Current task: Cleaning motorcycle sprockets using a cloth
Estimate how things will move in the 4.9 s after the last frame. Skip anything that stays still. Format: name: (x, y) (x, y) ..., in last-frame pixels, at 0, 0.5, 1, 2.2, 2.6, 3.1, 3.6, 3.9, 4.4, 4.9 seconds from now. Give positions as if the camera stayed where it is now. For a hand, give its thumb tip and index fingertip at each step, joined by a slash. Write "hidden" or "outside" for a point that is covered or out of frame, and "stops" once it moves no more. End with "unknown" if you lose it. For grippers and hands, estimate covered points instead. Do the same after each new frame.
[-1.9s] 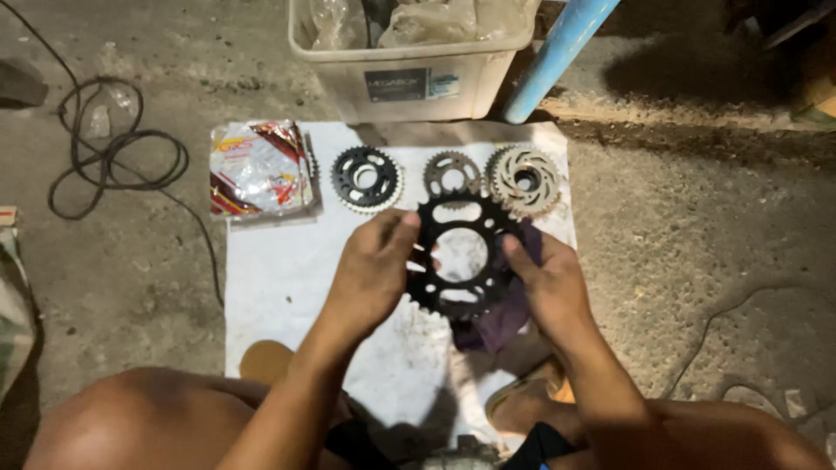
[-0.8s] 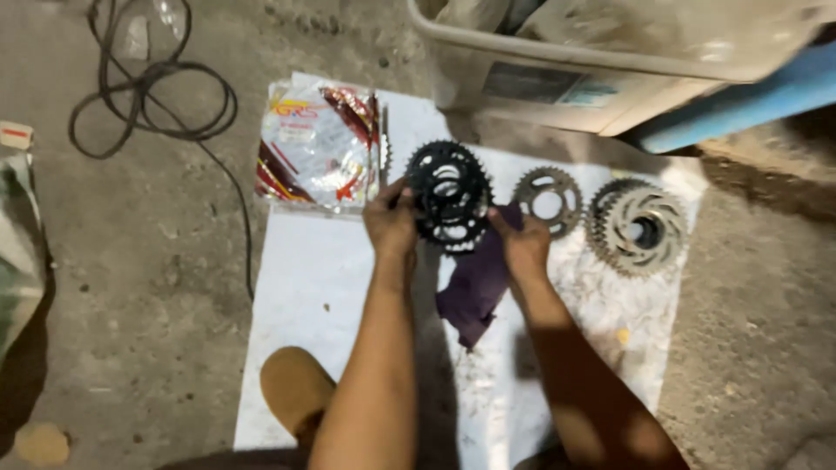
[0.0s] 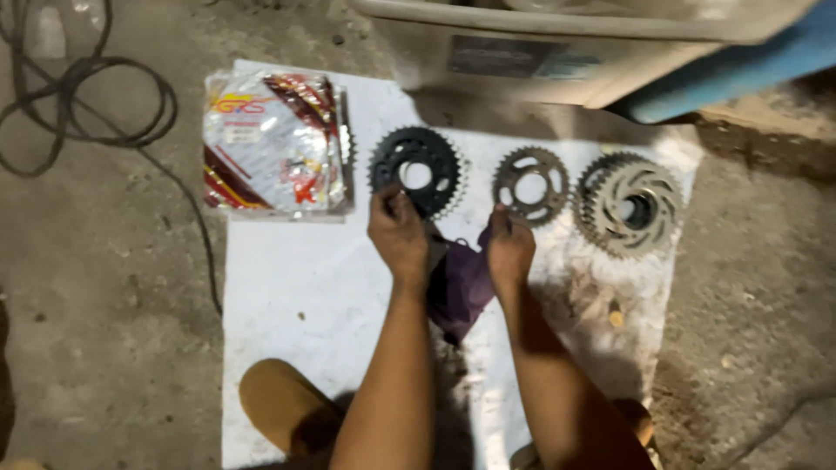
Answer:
dusty dark sprocket: (530, 187) (530, 187) (457, 188) (416, 243) (362, 248) (328, 201) (325, 236) (304, 236) (339, 258) (258, 226)
purple cloth: (460, 283) (468, 269) (455, 275) (473, 244) (452, 255) (424, 263) (426, 280) (432, 270) (453, 252) (409, 334)
left hand: (403, 199)/(399, 189) (422, 208)/(406, 189) (428, 214)/(407, 191) (417, 220)/(423, 218) (411, 226)/(436, 236) (370, 226)/(423, 234) (391, 221)/(446, 242) (396, 224)/(427, 270) (401, 239)/(441, 264) (374, 219)/(437, 219)
right hand: (498, 209)/(489, 229) (499, 225)/(506, 218) (485, 222)/(492, 226) (466, 224)/(469, 222) (439, 266)/(435, 253) (416, 285)/(404, 259) (429, 300)/(425, 273) (439, 292)/(438, 248) (468, 282)/(448, 268) (413, 369)/(405, 355)

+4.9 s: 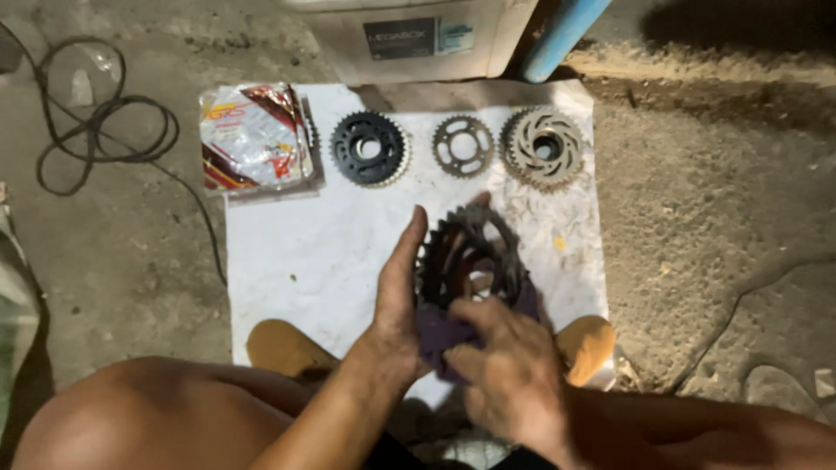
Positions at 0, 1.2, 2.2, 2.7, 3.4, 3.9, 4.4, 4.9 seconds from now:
dusty dark sprocket: (473, 274) (442, 238) (450, 256) (457, 280) (452, 270) (455, 267) (439, 253) (409, 236)
purple cloth: (455, 334) (483, 358) (502, 252) (470, 274) (450, 251) (456, 247) (431, 291) (426, 303)
left hand: (418, 213)/(483, 212) (442, 231)/(456, 160) (400, 190)/(464, 188) (427, 188)/(487, 215) (417, 202)/(472, 199) (411, 188)/(475, 198) (388, 211)/(443, 175) (342, 198)/(391, 157)
right hand: (460, 372)/(452, 357) (474, 313)/(455, 306) (509, 259)/(487, 253) (481, 276)/(471, 256) (428, 292)/(433, 274) (440, 285)/(447, 266) (429, 323)/(425, 298) (424, 328)/(421, 314)

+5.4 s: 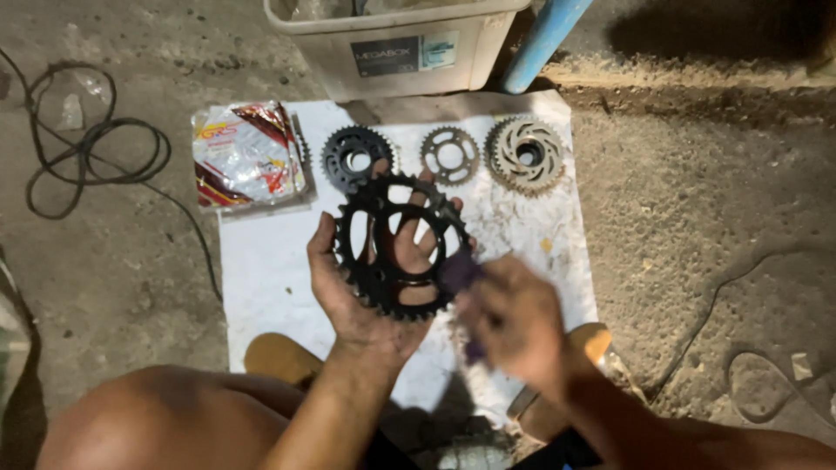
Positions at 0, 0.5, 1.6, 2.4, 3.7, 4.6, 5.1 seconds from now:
dusty dark sprocket: (404, 247) (408, 244) (435, 261) (449, 269) (453, 273) (425, 258) (420, 259)
purple cloth: (462, 283) (464, 280) (470, 248) (488, 238) (494, 353) (500, 260) (532, 206)
left hand: (328, 219)/(383, 165) (321, 215)/(409, 224) (375, 225)/(445, 214) (398, 240)/(443, 242) (454, 243)/(480, 209) (402, 220)/(435, 208) (404, 220)/(434, 201)
right hand: (466, 303)/(470, 290) (460, 305)/(456, 300) (466, 273)/(450, 248) (480, 260)/(482, 235) (522, 267)/(500, 254) (525, 237)/(499, 205) (543, 230)/(589, 173)

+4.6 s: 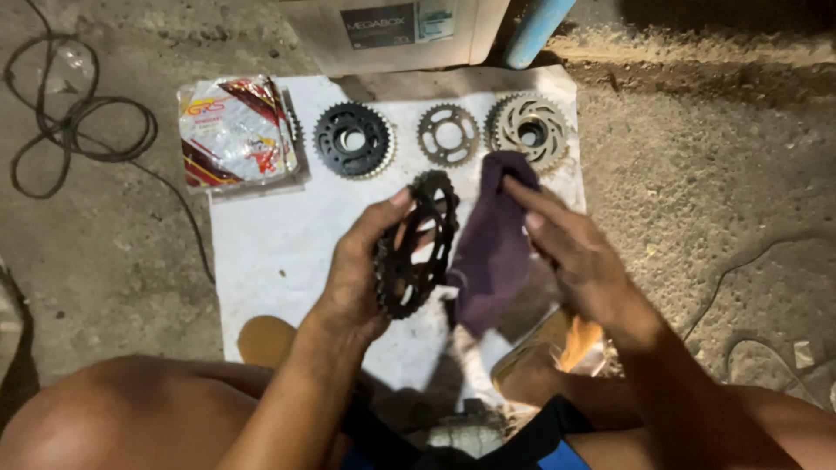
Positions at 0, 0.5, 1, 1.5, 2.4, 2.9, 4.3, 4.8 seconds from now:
dusty dark sprocket: (415, 244) (410, 245) (427, 250) (437, 259) (434, 250) (431, 236) (445, 233) (451, 238)
purple cloth: (494, 245) (528, 190) (496, 233) (486, 285) (481, 219) (493, 256) (473, 260) (461, 261)
left hand: (391, 204)/(427, 191) (392, 203)/(425, 184) (404, 200)/(445, 195) (415, 233)/(451, 222) (373, 185)/(455, 195) (369, 193)/(436, 193) (433, 198)/(456, 240) (400, 189)/(467, 244)
right hand: (519, 221)/(494, 188) (539, 215)/(588, 155) (491, 208)/(480, 218) (470, 260)/(460, 232) (496, 248)/(484, 224) (481, 257)/(472, 217) (454, 286)/(458, 233) (449, 282)/(436, 230)

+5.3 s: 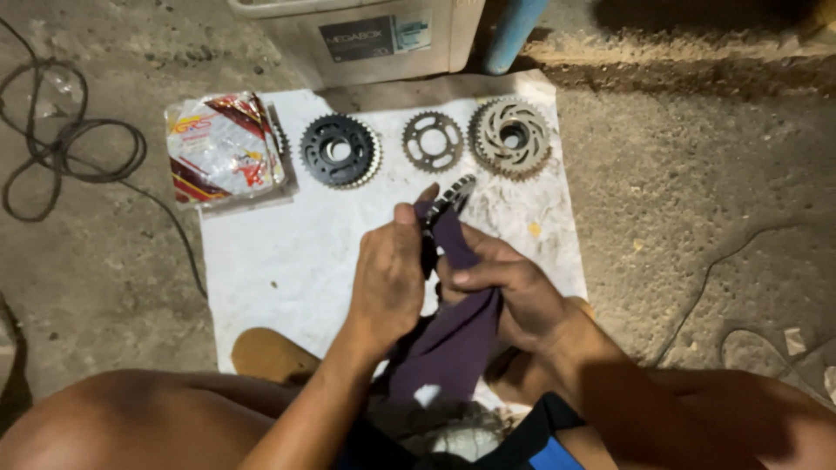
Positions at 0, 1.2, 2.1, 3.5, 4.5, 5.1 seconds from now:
dusty dark sprocket: (440, 228) (430, 235) (401, 234) (425, 236) (437, 216) (421, 233)
purple cloth: (447, 334) (542, 208) (470, 217) (452, 298) (444, 335) (433, 275)
left hand: (393, 193)/(448, 244) (428, 224)/(412, 212) (386, 203)/(393, 196) (395, 220)/(406, 192) (380, 200)/(445, 176) (329, 181)/(407, 173)
right hand: (462, 285)/(436, 241) (469, 255)/(448, 243) (465, 260)/(439, 234) (464, 273)/(443, 225) (468, 276)/(437, 226) (432, 307)/(434, 302)

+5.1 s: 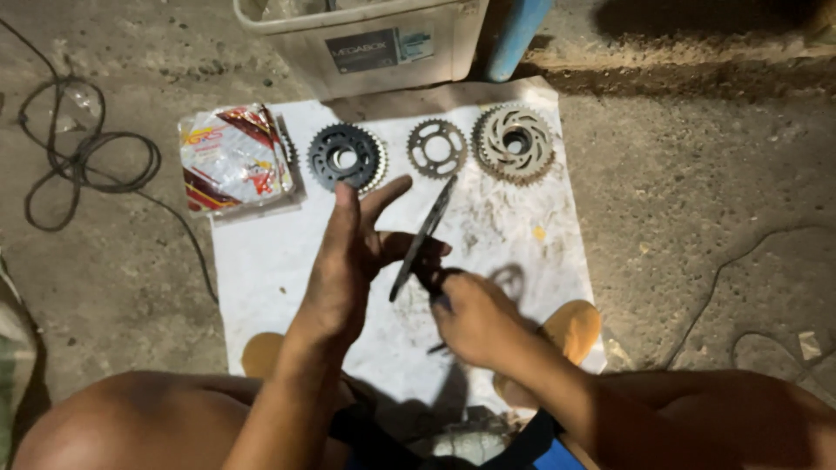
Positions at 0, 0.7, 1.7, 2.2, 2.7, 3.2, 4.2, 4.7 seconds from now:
purple cloth: (436, 281) (463, 298) (468, 312) (435, 318) (484, 256) (434, 297) (465, 273) (448, 337)
left hand: (334, 189)/(410, 181) (371, 189)/(415, 210) (350, 191)/(410, 186) (407, 190)/(445, 253) (440, 229)/(428, 271) (424, 225)/(436, 252) (411, 212)/(423, 262) (403, 184)/(442, 248)
right hand: (436, 313)/(437, 307) (476, 253)/(463, 210) (454, 284)/(428, 244) (428, 321)/(405, 287) (456, 315)/(417, 288) (442, 322)/(418, 297) (466, 284)/(465, 230) (457, 290)/(428, 240)

